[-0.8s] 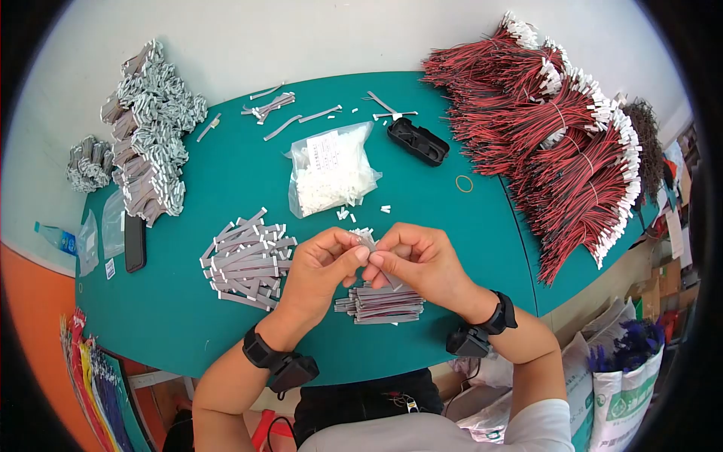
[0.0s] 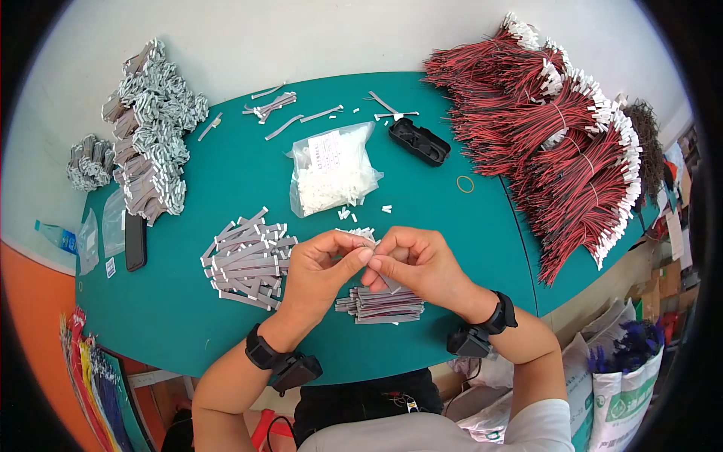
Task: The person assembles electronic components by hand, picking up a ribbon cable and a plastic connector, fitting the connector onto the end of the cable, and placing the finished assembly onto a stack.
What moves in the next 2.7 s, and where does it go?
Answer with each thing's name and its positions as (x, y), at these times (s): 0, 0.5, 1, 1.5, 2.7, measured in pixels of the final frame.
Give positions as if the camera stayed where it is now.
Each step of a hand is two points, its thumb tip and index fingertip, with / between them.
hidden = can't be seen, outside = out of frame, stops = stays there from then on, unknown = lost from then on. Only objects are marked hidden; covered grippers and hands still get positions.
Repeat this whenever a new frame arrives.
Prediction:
grey ribbon cable: (383, 272) (381, 271) (383, 274) (382, 268) (392, 239)
left hand: (366, 253)/(370, 247) (361, 250)/(369, 246) (364, 253)/(369, 248) (364, 249)/(372, 245) (343, 249)/(343, 239)
right hand: (376, 260)/(376, 264) (377, 260)/(377, 264) (375, 263)/(371, 266) (377, 257)/(374, 267) (391, 240)/(382, 246)

